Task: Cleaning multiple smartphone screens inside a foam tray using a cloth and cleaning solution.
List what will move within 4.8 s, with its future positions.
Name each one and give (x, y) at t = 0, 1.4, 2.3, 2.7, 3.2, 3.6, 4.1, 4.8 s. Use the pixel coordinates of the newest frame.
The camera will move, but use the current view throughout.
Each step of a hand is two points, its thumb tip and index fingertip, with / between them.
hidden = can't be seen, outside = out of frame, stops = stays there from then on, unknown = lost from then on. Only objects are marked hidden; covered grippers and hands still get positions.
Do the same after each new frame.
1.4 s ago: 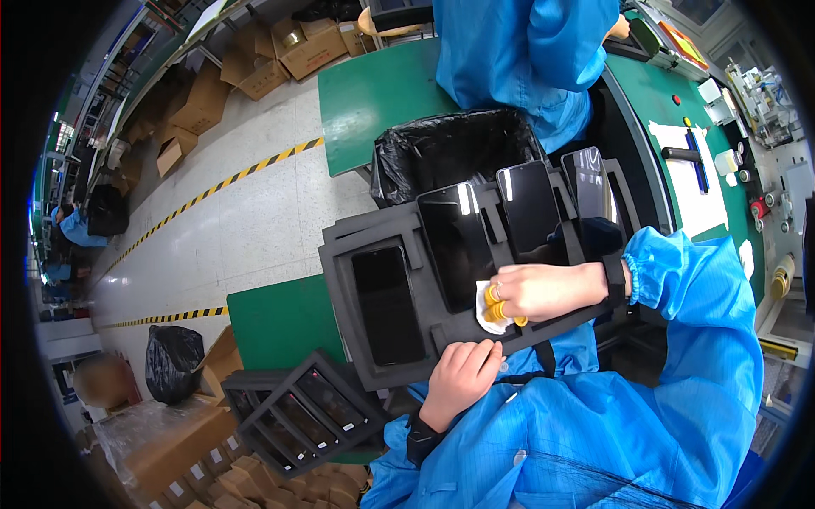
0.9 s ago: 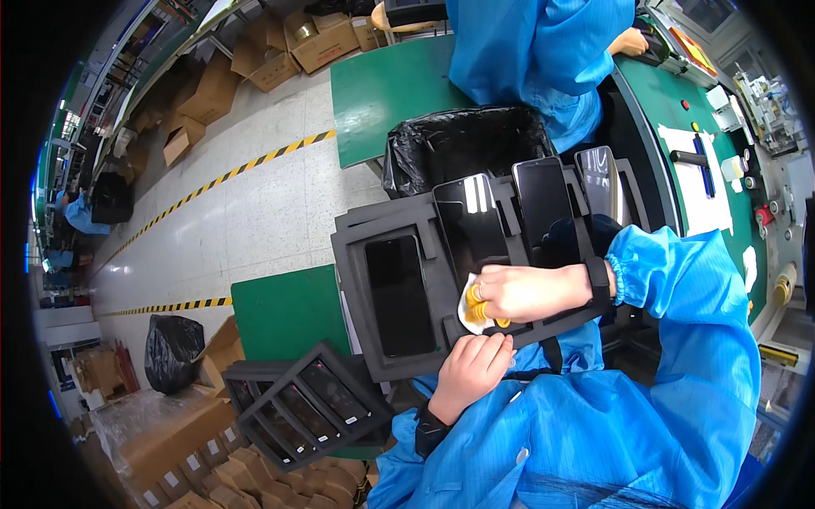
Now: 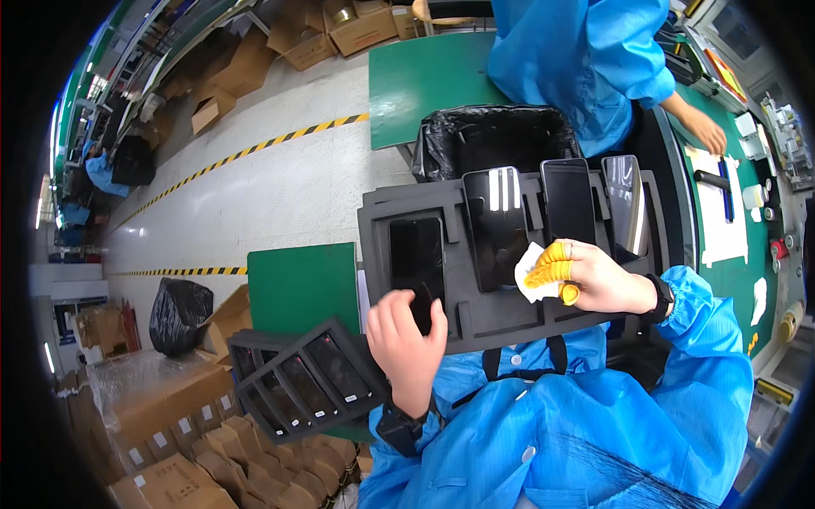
white cleaning cloth: (532, 274) (412, 185) (406, 262) (435, 316) (439, 317) (388, 239) (630, 209) (691, 274)
black foam tray: (516, 261) (491, 261) (494, 261) (488, 262) (492, 263) (497, 265) (517, 258) (606, 262)
black smartphone screen: (418, 270) (411, 250) (411, 250) (411, 250) (411, 250) (411, 250) (415, 248) (503, 242)
left hand: (436, 304)/(413, 298) (401, 320)/(374, 301) (402, 331)/(376, 301) (400, 331)/(375, 301) (401, 330)/(375, 300) (402, 331)/(377, 301) (390, 315)/(371, 287) (371, 292)/(366, 258)
right hand: (553, 296)/(535, 279) (424, 191)/(409, 177) (434, 268)/(417, 261) (458, 330)/(456, 323) (458, 323)/(449, 316) (412, 253)/(400, 245) (642, 214)/(636, 202) (701, 278)/(693, 267)

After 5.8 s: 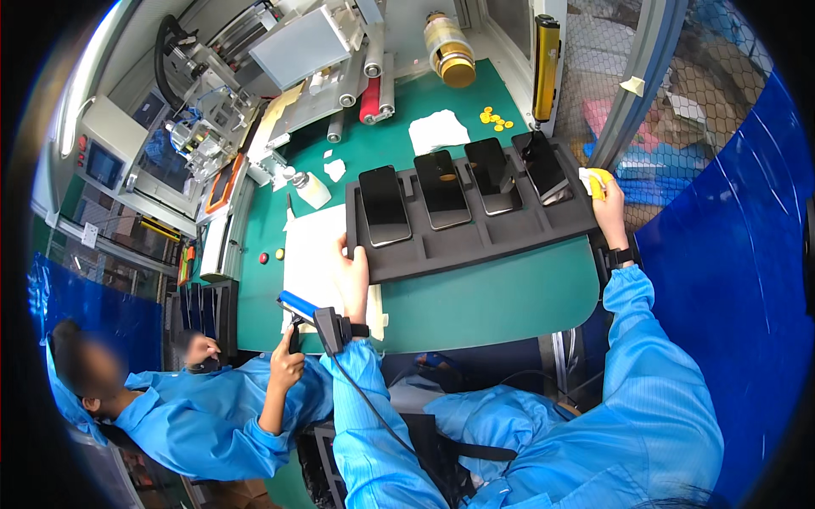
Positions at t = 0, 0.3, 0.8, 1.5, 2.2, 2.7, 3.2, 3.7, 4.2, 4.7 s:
white cleaning cloth: (588, 179) (587, 181) (533, 247) (386, 457) hidden hidden hidden hidden hidden hidden
black foam tray: (471, 210) (473, 195) (460, 197) stops
black smartphone screen: (385, 205) (395, 190) (391, 203) stops
black foam tray: hidden hidden (365, 504) (365, 504) (365, 504) (365, 504) (365, 504) outside stops
black smartphone screen: hidden hidden hidden (370, 496) (351, 494) stops
black smartphone screen: hidden hidden hidden (359, 461) (362, 450) (342, 470) stops
left hand: (358, 250)/(347, 235) (370, 234)/(357, 217) (413, 315)/(409, 307) (381, 508)/outside (362, 474)/(348, 495) outside outside outside outside outside
right hand: (593, 183)/(592, 173) (590, 184)/(588, 171) (543, 246)/(536, 240) (379, 450)/(376, 455) (368, 457)/(333, 423) outside/(355, 508) outside outside outside outside

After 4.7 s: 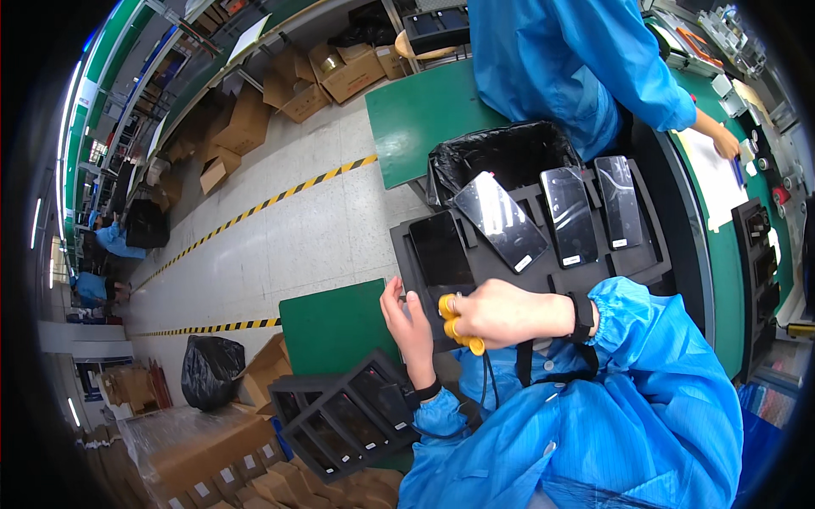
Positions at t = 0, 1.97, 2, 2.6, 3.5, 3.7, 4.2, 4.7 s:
white cleaning cloth: hidden (581, 236) (569, 229) (587, 214) (607, 197) (613, 195) (627, 191) (640, 187)
clear protective films: hidden (523, 326) (522, 324) (500, 228) (579, 223) (563, 219) (578, 257) (613, 201)
left hand: (412, 294)/(397, 280) (504, 238)/(460, 225) (495, 239)/(460, 231) (523, 283)/(522, 261) (575, 270)/(582, 249) (576, 265)/(579, 241) (568, 282)/(567, 276) (628, 247)/(631, 227)
right hand: (469, 344)/(464, 332) (560, 230)/(555, 220) (547, 216)/(543, 207) (519, 185)/(520, 176) (591, 184)/(589, 177) (574, 181)/(577, 172) (609, 301)/(603, 289) (629, 174)/(627, 165)

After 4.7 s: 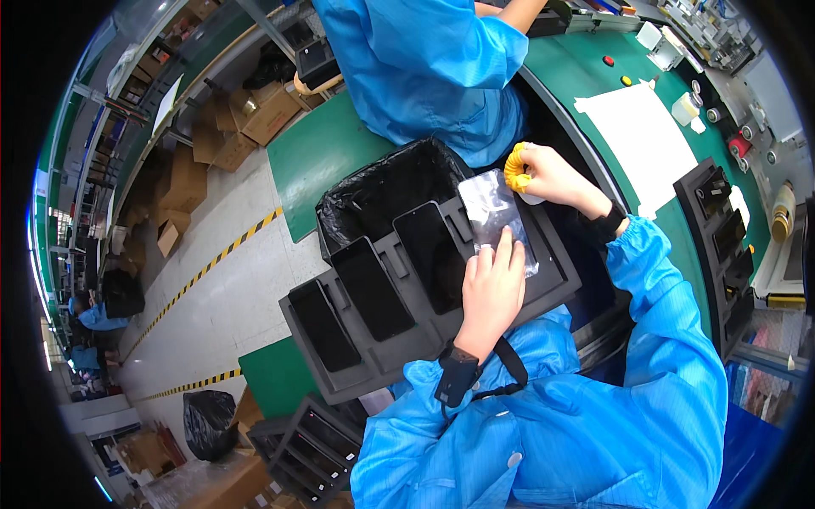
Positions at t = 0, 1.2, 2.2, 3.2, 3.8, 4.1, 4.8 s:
white cleaning cloth: (531, 196) hidden (400, 151) (472, 299) (474, 303) (450, 207) (450, 236)
clear protective films: (495, 223) (510, 266) (388, 167) hidden hidden hidden hidden
left hand: (520, 272)/(520, 248) (519, 308)/(518, 295) (469, 352)/(468, 341) (459, 307)/(446, 294) (465, 305)/(457, 301) (469, 331)/(465, 325) (480, 346)/(481, 336)
right hand: (514, 184)/(511, 174) (551, 283)/(539, 277) (369, 131)/(382, 123) (492, 318)/(464, 255) (485, 311)/(475, 295) (469, 218)/(459, 204) (476, 246)/(459, 236)

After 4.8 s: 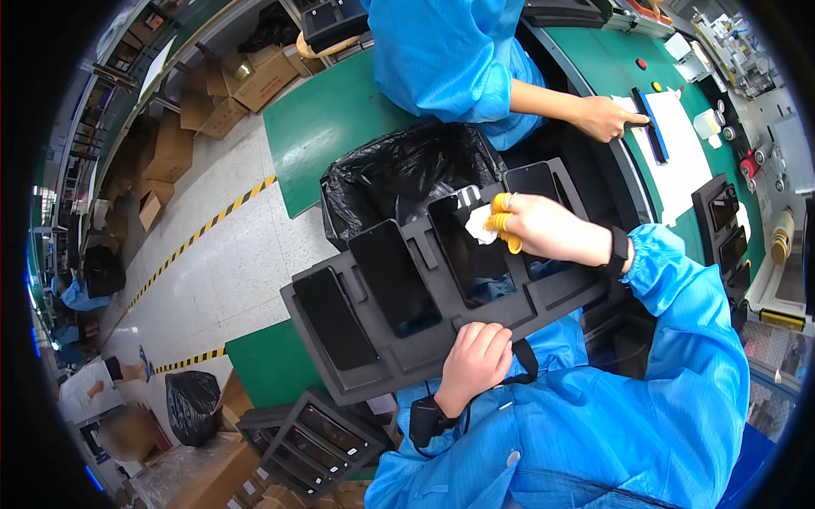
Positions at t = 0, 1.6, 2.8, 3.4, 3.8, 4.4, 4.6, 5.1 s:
white cleaning cloth: (481, 224) (385, 314) (382, 298) (382, 214) (318, 273) (328, 330) (311, 306) (306, 239)
left hand: (506, 343)/(508, 333) (467, 356)/(468, 349) (470, 355)/(467, 349) (472, 356)/(467, 345) (441, 371)/(435, 358) stops
right hand: (508, 237)/(492, 225) (404, 320)/(403, 313) (405, 304)/(400, 298) (409, 219)/(398, 216) (339, 279)/(325, 273) (347, 341)/(338, 334) (334, 314)/(326, 309) (324, 241)/(314, 237)

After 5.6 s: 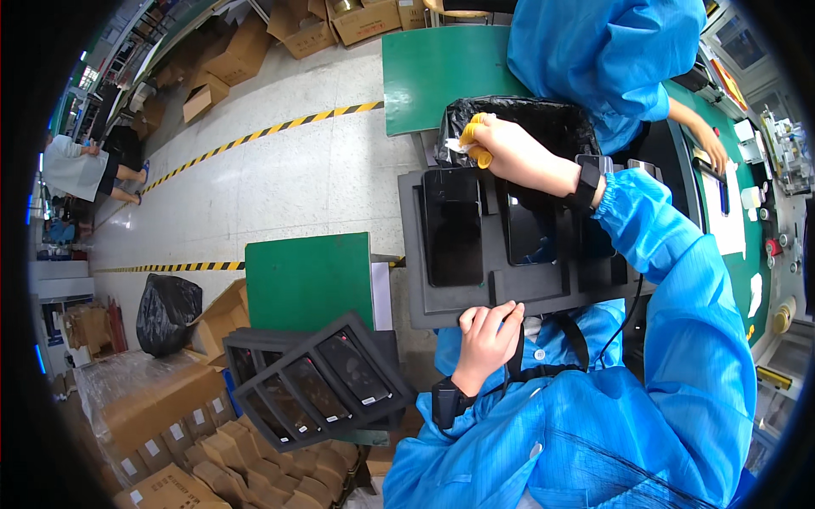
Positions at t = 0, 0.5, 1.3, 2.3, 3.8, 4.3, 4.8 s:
white cleaning cloth: (456, 145) (447, 234) (458, 221) (634, 153) (642, 194) (637, 167) (626, 220)
black foam tray: (528, 247) (528, 243) (533, 244) (554, 244) hidden (556, 243) (559, 240)
left hand: (517, 321)/(521, 307) (517, 321)/(521, 307) (521, 321)/(524, 315) (591, 313)/(598, 305) unknown
right hand: (475, 154)/(467, 143) (472, 240)/(460, 227) (481, 225)/(473, 212) (640, 176)/(638, 167) (637, 199)/(639, 188) (640, 189)/(642, 178) (637, 237)/(635, 224)

